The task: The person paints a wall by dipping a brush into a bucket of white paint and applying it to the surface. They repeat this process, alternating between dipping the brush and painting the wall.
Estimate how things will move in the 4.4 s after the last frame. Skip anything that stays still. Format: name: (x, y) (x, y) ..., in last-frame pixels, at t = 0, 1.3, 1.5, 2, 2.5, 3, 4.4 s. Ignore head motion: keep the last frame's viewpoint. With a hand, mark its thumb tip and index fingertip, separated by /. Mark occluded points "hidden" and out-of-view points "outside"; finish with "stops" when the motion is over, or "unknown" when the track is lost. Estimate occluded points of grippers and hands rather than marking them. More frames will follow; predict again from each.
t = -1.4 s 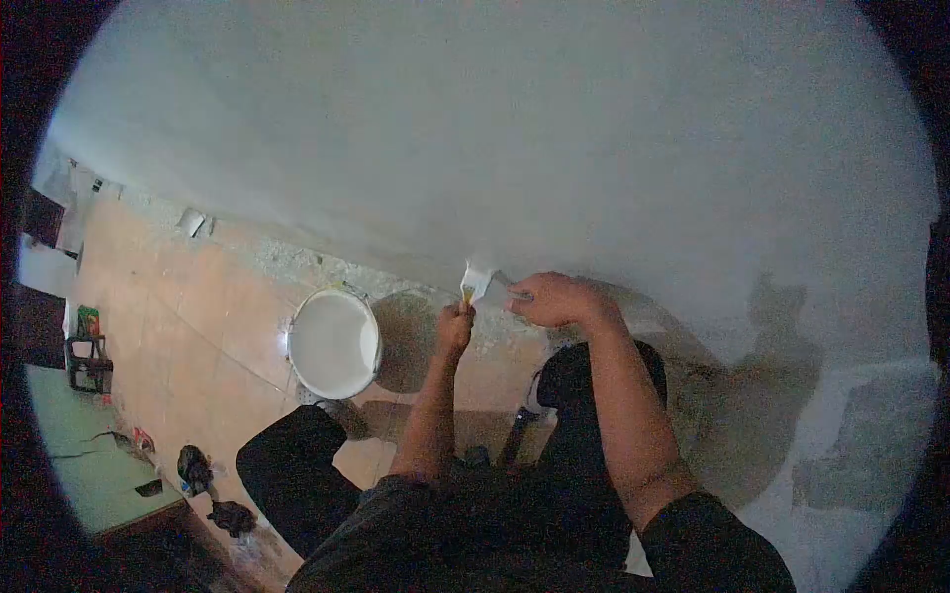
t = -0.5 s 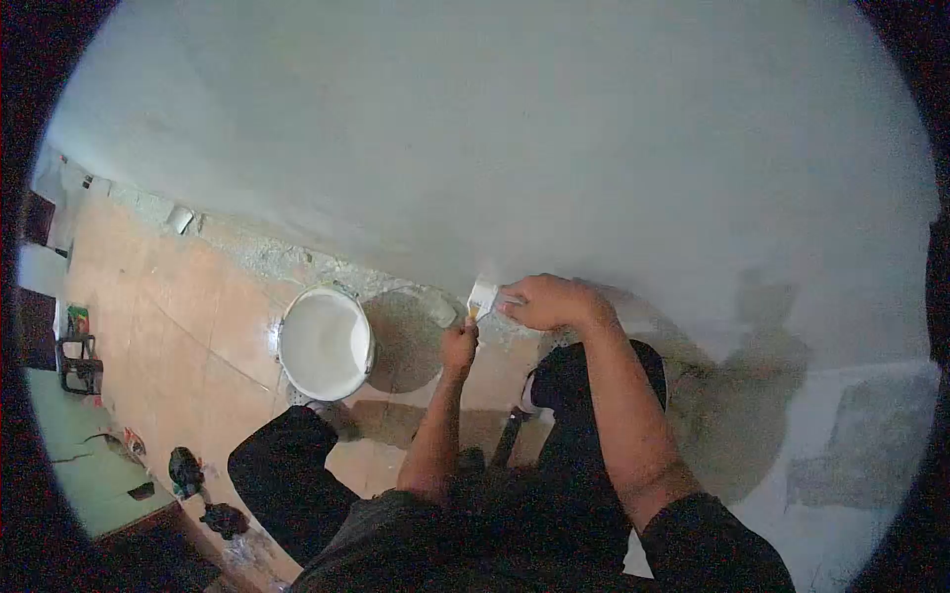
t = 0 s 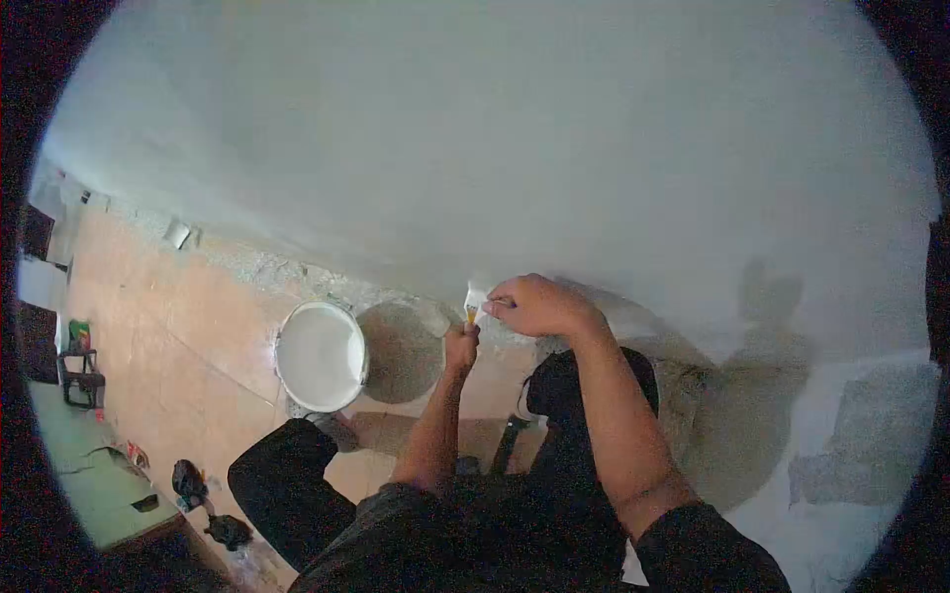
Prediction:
paintbrush with yellow handle: (473, 304) (454, 307) (459, 314) (459, 314) (446, 293) (446, 290) (431, 296)
left hand: (473, 319)/(474, 338) (455, 324)/(458, 338) (461, 327)/(460, 339) (467, 330)/(462, 332) (442, 308)/(441, 327) (445, 305)/(448, 324) (430, 316)/(425, 325)
right hand: (488, 307)/(494, 300) (482, 325)/(497, 320) (479, 319)/(491, 313) (473, 325)/(488, 314) (476, 315)/(493, 308) (487, 311)/(514, 319) (470, 317)/(490, 308)

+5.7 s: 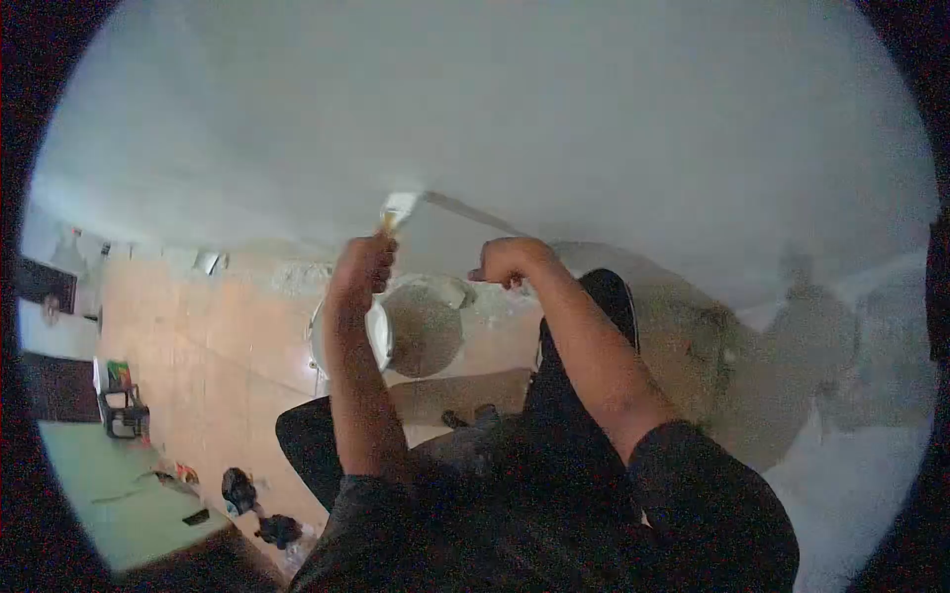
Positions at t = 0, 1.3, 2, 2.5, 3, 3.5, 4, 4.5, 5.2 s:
paintbrush with yellow handle: (393, 216) (387, 312) (359, 336) (366, 336) (358, 330) (381, 328) (369, 351) (357, 353) (344, 340)
left hand: (388, 235)/(392, 252) (307, 349)/(312, 340) (284, 353)/(289, 348) (289, 359)/(284, 353) (258, 359)/(260, 360) (256, 350)/(260, 352) (257, 348)/(260, 349) (263, 340)/(267, 339) (275, 336)/(278, 334)
right hand: (472, 277)/(503, 281) (414, 346)/(422, 349) (368, 335)/(378, 332) (367, 332)/(376, 329) (360, 328)/(369, 329) (376, 320)/(383, 313) (364, 348)/(371, 346) (363, 347)/(370, 345) (352, 331)/(361, 335)

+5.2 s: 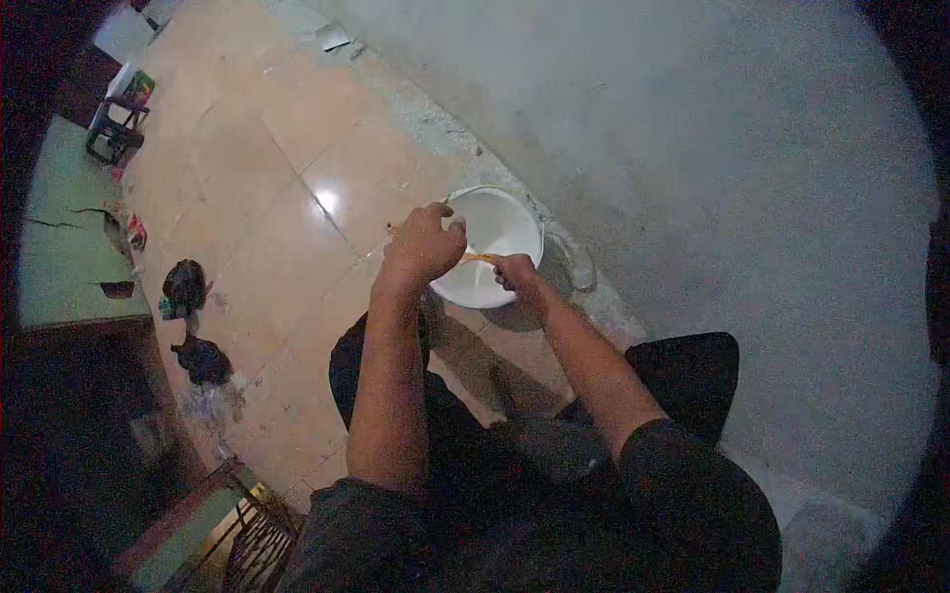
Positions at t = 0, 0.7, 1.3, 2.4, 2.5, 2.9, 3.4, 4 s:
paintbrush with yellow handle: (471, 256) (511, 294) (515, 289) (585, 325) (609, 341) (654, 348) (686, 271) (609, 367)
left hand: (456, 220)/(443, 213) (488, 254)/(479, 238) (495, 256)/(487, 237) (547, 393)/(536, 377) (576, 409)/(570, 394) (634, 423)/(623, 412) (674, 351)/(670, 324) (571, 440)/(552, 416)
right hand: (489, 256)/(492, 267) (517, 322)/(523, 320) (523, 318)/(529, 313) (576, 381)/(566, 377) (586, 401)/(579, 395) (628, 406)/(619, 393) (668, 340)/(658, 322) (596, 405)/(590, 404)

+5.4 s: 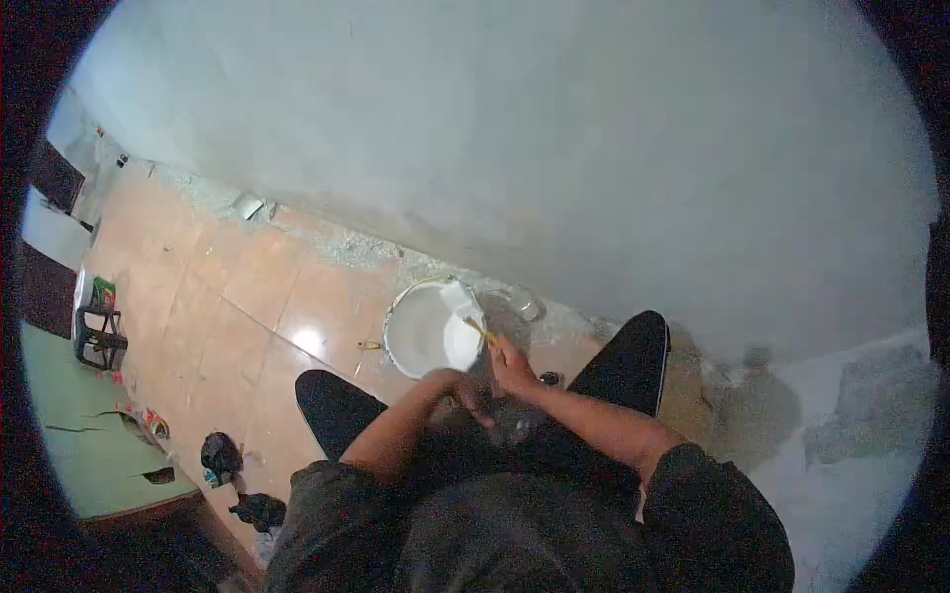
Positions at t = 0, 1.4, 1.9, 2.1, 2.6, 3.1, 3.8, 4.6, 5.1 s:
paintbrush with yellow handle: (469, 316) (505, 255) (509, 277) (512, 258) (526, 230) (519, 273) (526, 262) (534, 204) (538, 246)
left hand: (494, 416)/(492, 402) (500, 260)/(499, 279) (502, 289)/(500, 302) (509, 269)/(505, 286) (520, 241)/(524, 261) (518, 290)/(511, 294) (523, 274)/(524, 290) (531, 226)/(533, 244) (541, 262)/(534, 273)
right hand: (494, 350)/(492, 343) (529, 296)/(548, 305) (543, 321)/(560, 330) (546, 309)/(563, 318) (543, 307)/(558, 317) (552, 308)/(567, 319) stops

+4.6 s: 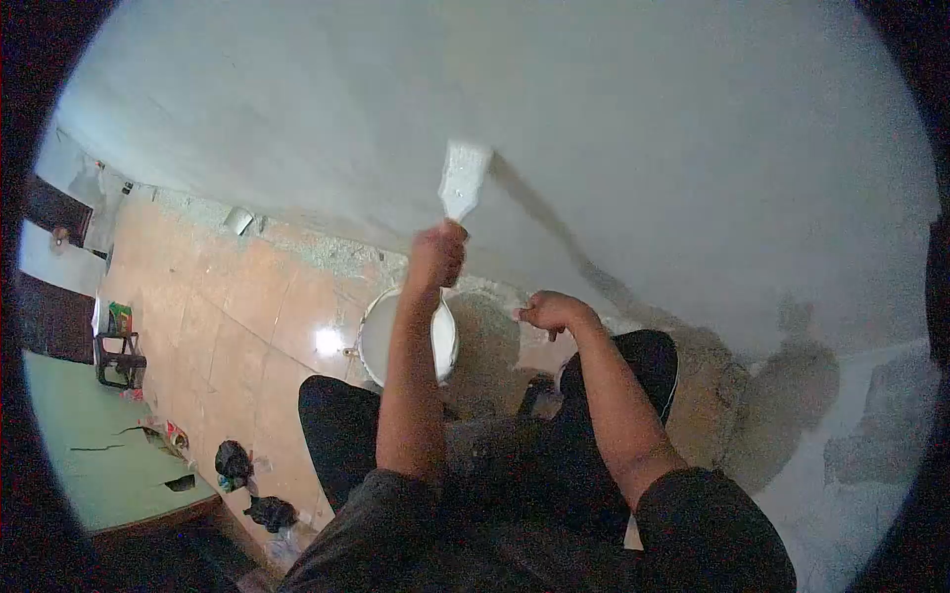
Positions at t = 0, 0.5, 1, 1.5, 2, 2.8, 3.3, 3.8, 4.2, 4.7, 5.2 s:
paintbrush with yellow handle: (459, 196) (495, 243) (457, 166) (489, 233) (436, 101) (431, 105) (481, 227) (444, 183) (446, 191) (457, 258) (434, 280)
left hand: (457, 225)/(464, 247) (500, 262)/(494, 275) (449, 198)/(460, 226) (485, 250)/(486, 271) (421, 135)/(442, 173) (413, 123)/(433, 166) (483, 242)/(487, 260) (436, 194)/(443, 224) (443, 210)/(451, 227) (447, 274)/(447, 295) (436, 302)/(453, 317)
right hand: (516, 314)/(542, 326) (521, 308)/(543, 321) (515, 310)/(538, 321) (515, 313)/(537, 319) (515, 312)/(534, 323) (512, 312)/(534, 320) (508, 309)/(535, 317) (508, 307)/(535, 319) (507, 309)/(530, 316) (491, 313)/(516, 319) (447, 344)/(447, 345)

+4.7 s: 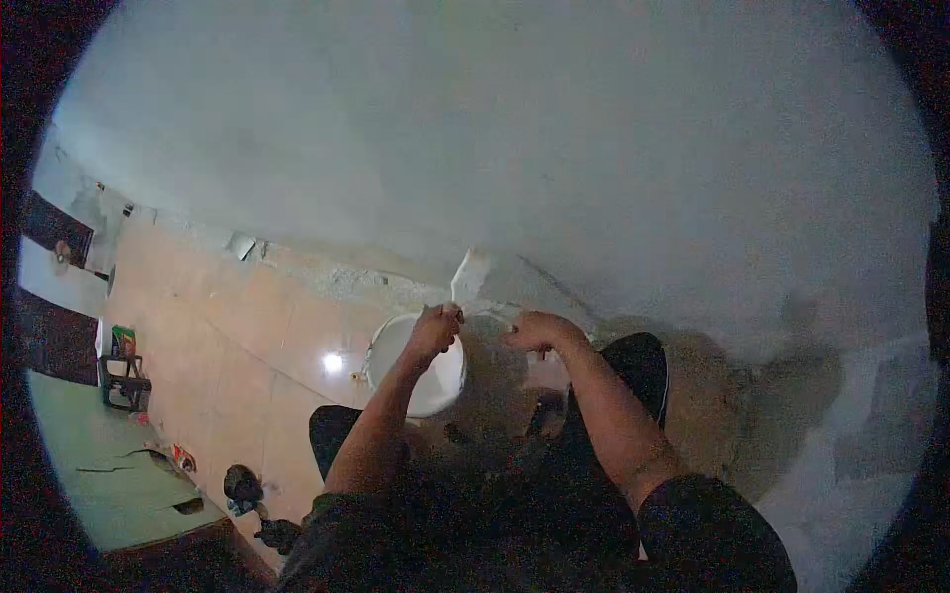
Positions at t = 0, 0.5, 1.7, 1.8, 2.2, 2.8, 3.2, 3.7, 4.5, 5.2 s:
paintbrush with yellow handle: (463, 288) (441, 314) (497, 220) (489, 241) (475, 252) (455, 155) (469, 264) (378, 133) (466, 228) (498, 290)
left hand: (454, 305)/(454, 325) (445, 336)/(462, 350) (406, 300)/(425, 301) (404, 298)/(423, 299) (410, 297)/(429, 302) (407, 300)/(429, 304) (405, 299)/(426, 304) (402, 300)/(424, 304) (352, 289)/(368, 284) (411, 312)/(422, 310)
right hand: (499, 342)/(524, 346) (457, 377)/(457, 376) (483, 244)/(478, 254) (478, 263)/(472, 273) (470, 259)/(465, 275) (439, 196)/(450, 214) (457, 283)/(459, 304) (365, 189)/(386, 226) (464, 240)/(471, 275) (494, 307)/(501, 325)

